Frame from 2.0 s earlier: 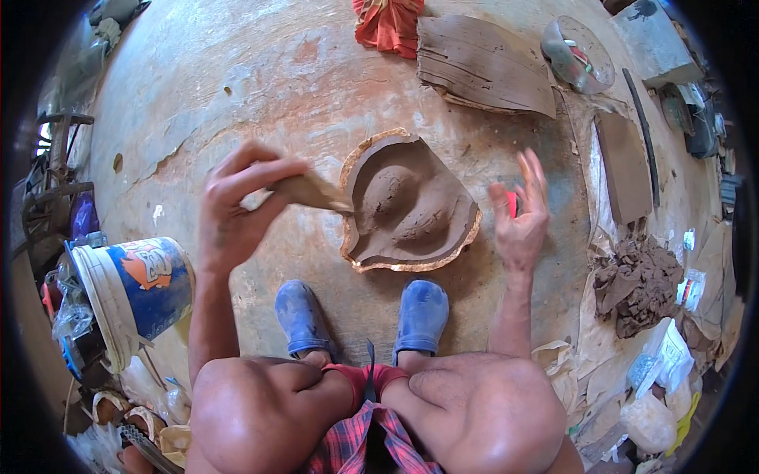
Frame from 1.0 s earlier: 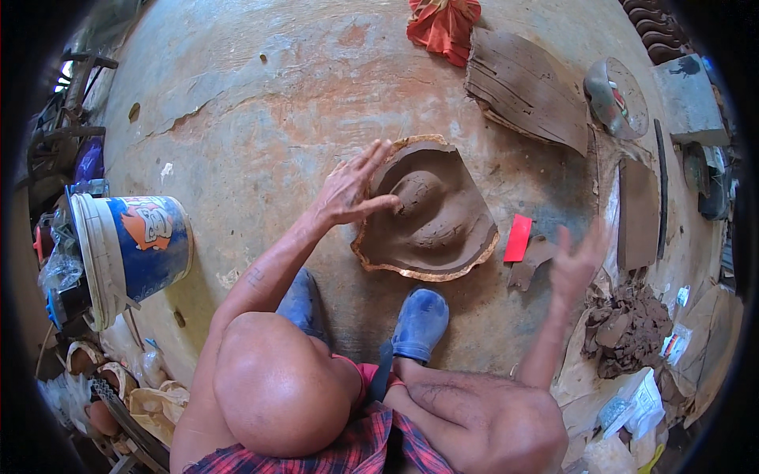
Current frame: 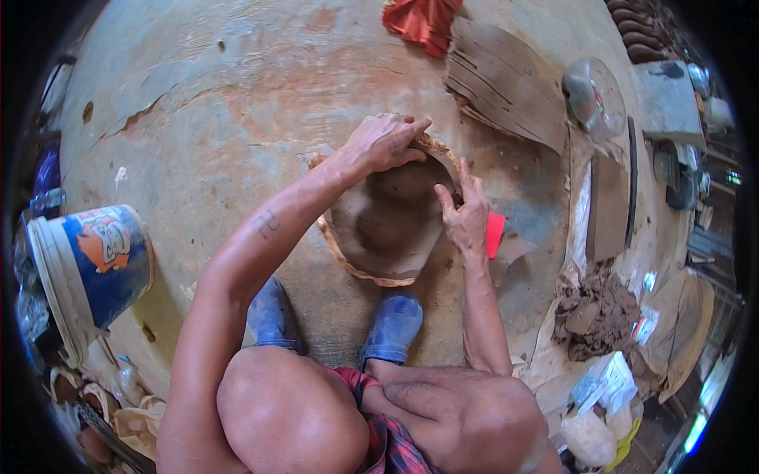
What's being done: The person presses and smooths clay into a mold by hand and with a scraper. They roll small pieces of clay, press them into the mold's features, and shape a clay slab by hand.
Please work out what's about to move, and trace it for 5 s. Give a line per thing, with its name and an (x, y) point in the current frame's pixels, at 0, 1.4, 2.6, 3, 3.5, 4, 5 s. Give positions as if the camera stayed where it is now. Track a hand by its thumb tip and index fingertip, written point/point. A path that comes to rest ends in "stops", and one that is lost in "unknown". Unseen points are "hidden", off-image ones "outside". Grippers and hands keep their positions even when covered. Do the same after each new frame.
clay-lined plaster mold: (389, 213) (384, 216) (389, 213) (391, 213) (388, 213) (389, 212) (382, 190)
left hand: (419, 157)/(427, 123) (437, 180)/(430, 150) (414, 165)/(407, 136) (414, 165)/(394, 137) (400, 163)/(379, 135) (407, 160)/(375, 144) (311, 179)/(290, 156)
right hand: (436, 188)/(459, 157) (433, 203)/(442, 161) (418, 187)/(407, 144) (413, 188)/(398, 143) (409, 189)/(389, 143) (425, 195)/(415, 146) (449, 198)/(470, 190)

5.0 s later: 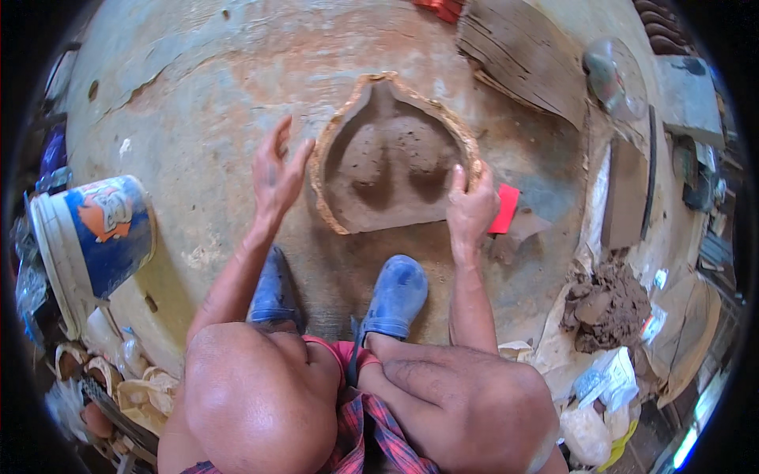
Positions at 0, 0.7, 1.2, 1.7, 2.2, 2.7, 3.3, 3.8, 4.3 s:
red plastic scraper: (504, 209) (504, 209) (504, 209) (504, 209) (504, 209) (504, 209) (504, 209) (518, 204) (405, 137)
flat clay scrap: (522, 232) (522, 232) (522, 232) (522, 232) (526, 227) (530, 229) (533, 240) (539, 237) (539, 237)
left hand: (319, 142)/(299, 120) (355, 163)/(348, 120) (360, 154)/(357, 111) (373, 125)/(366, 85) (400, 107)/(393, 69) (410, 81)/(398, 75) (344, 75)/(340, 61) (321, 153)/(311, 127) (371, 183)/(339, 103)
right hand: (463, 169)/(486, 162) (449, 187)/(478, 181) (460, 187)/(470, 190) (482, 195)/(493, 186) (515, 209)/(527, 203) (523, 215)/(536, 208) (547, 228)/(571, 216) (503, 202)/(518, 187) (439, 129)/(428, 110)

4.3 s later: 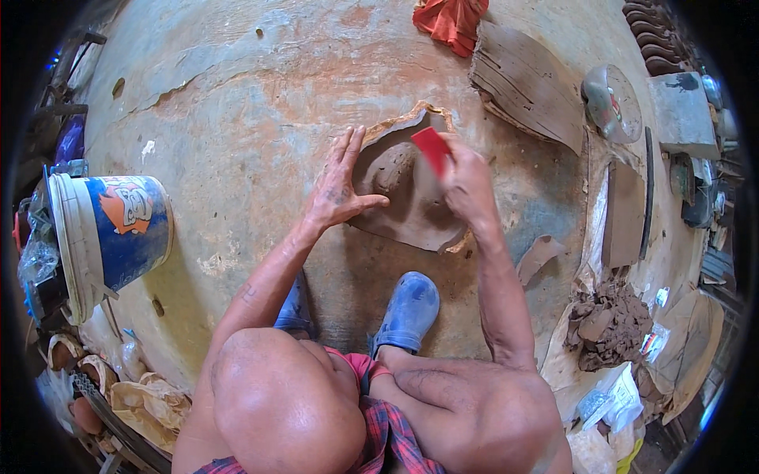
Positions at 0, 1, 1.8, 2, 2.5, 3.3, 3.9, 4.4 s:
red plastic scraper: (432, 152) (403, 166) (393, 173) (397, 186) (468, 158) (458, 189) (518, 190) hidden
clay piece rolled into a coil: hidden hidden hidden hidden (373, 152) (399, 133) (418, 120) (485, 192)
left hand: (387, 202)/(360, 126) (396, 195)/(371, 127) (382, 197)/(389, 174) (383, 193)/(388, 174) (387, 166)/(389, 125) (437, 212)/(424, 176) (436, 150)/(429, 104) (444, 183)/(449, 167)
right hand: (451, 153)/(441, 135) (424, 171)/(409, 152) (422, 171)/(411, 158) (414, 185)/(405, 172) (486, 155)/(476, 141) (467, 192)/(449, 174) (527, 187)/(528, 178) (483, 208)/(498, 181)

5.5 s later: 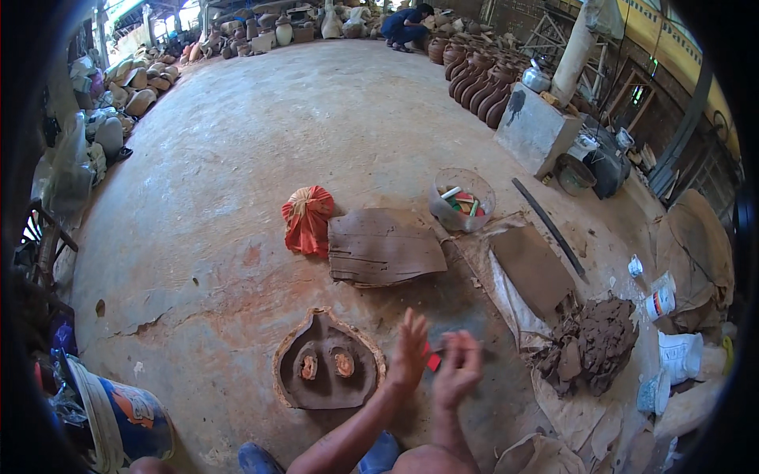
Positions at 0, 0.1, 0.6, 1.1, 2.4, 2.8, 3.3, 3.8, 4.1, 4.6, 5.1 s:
clay-lined plaster mold: (328, 363) (328, 363) (328, 363) (328, 363) (328, 363) (328, 363) (329, 361) (352, 360) stops
clay piece rolled into a coil: (400, 349) (403, 349) (382, 375) hidden (378, 362) (348, 363) (331, 345) (313, 356) (318, 354) (314, 365) (311, 376)
left hand: (405, 324)/(410, 312) (384, 320)/(394, 306) (351, 370)/(370, 309) (389, 357)/(389, 306) (346, 347)/(382, 321) (317, 350)/(347, 323) (267, 357)/(270, 348) (289, 393)/(294, 382) stops
right hand: (446, 342)/(457, 329) (409, 349)/(428, 326) (378, 366)/(380, 309) (414, 374)/(408, 310) (377, 344)/(399, 308) (362, 354)/(379, 325) (336, 352)/(334, 335) (311, 358)/(315, 342) (315, 356)/(323, 346) (311, 374)/(319, 353) (312, 389)/(312, 362)

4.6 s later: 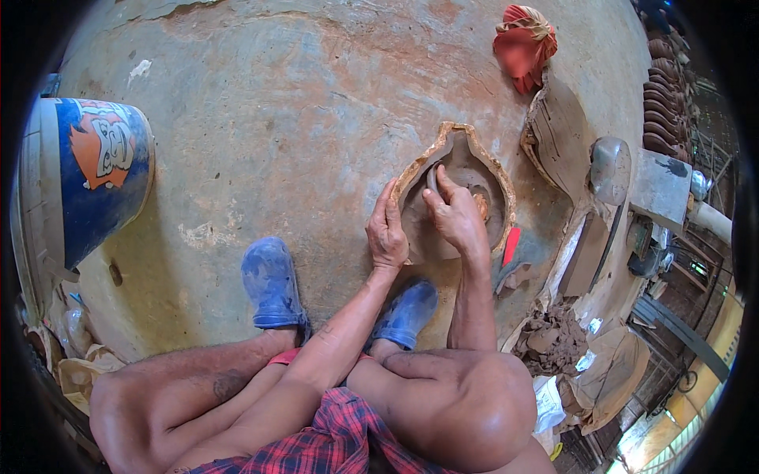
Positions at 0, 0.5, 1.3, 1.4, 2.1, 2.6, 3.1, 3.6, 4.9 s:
clay piece rolled into a coil: (431, 180) (417, 189) (410, 184) (409, 183) (411, 183) (411, 180) (418, 175) (415, 180) (410, 180)
left hand: (390, 198)/(392, 179) (387, 196)/(392, 179) (380, 182)/(394, 166) (380, 182)/(394, 166) (384, 169)/(398, 160) (389, 168)/(398, 158) (392, 169)/(403, 159) (386, 168)/(401, 160) (379, 168)/(401, 159)
right hand: (425, 191)/(441, 169) (410, 206)/(427, 173) (414, 233)/(414, 197) (414, 235)/(413, 199) (422, 246)/(412, 221) (431, 254)/(430, 239) (441, 191)/(461, 162) (428, 262)/(417, 209) (412, 259)/(418, 211)

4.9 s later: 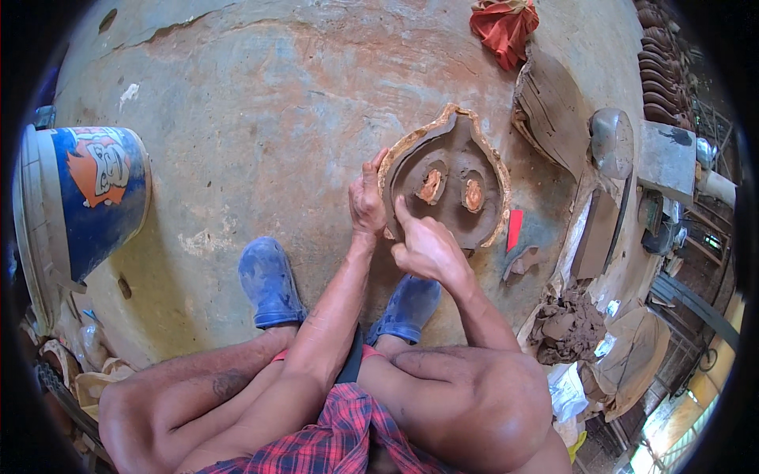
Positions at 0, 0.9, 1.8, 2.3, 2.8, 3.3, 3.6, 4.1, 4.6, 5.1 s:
clay-lined plaster mold: (445, 180) (416, 171) (401, 169) (457, 196) stops
flat clay scrap: (523, 262) (536, 267) (547, 276) (547, 276) (547, 276) (547, 276) (547, 276) (547, 276) hidden hidden
clay piece rolled into a coil: hidden hidden (545, 273) (490, 215) (574, 290) (577, 307) (571, 301) (548, 289) (545, 289) (532, 257)
left hand: (367, 159)/(391, 149) (362, 127)/(378, 124) (342, 140)/(356, 146) (515, 171)/(519, 157) (578, 289)/(595, 210) (582, 321)/(609, 237) (590, 287)/(592, 218) (563, 236)/(569, 226) (564, 261)/(566, 246) (555, 240)/(558, 234)
right hand: (409, 249)/(413, 200) (521, 277)/(523, 275) (540, 271)/(550, 272) (519, 244)/(533, 210) (564, 313)/(596, 236) (601, 312)/(609, 246) (583, 296)/(606, 248) (569, 288)/(591, 247) (573, 308)/(588, 269) (567, 280)/(587, 264)

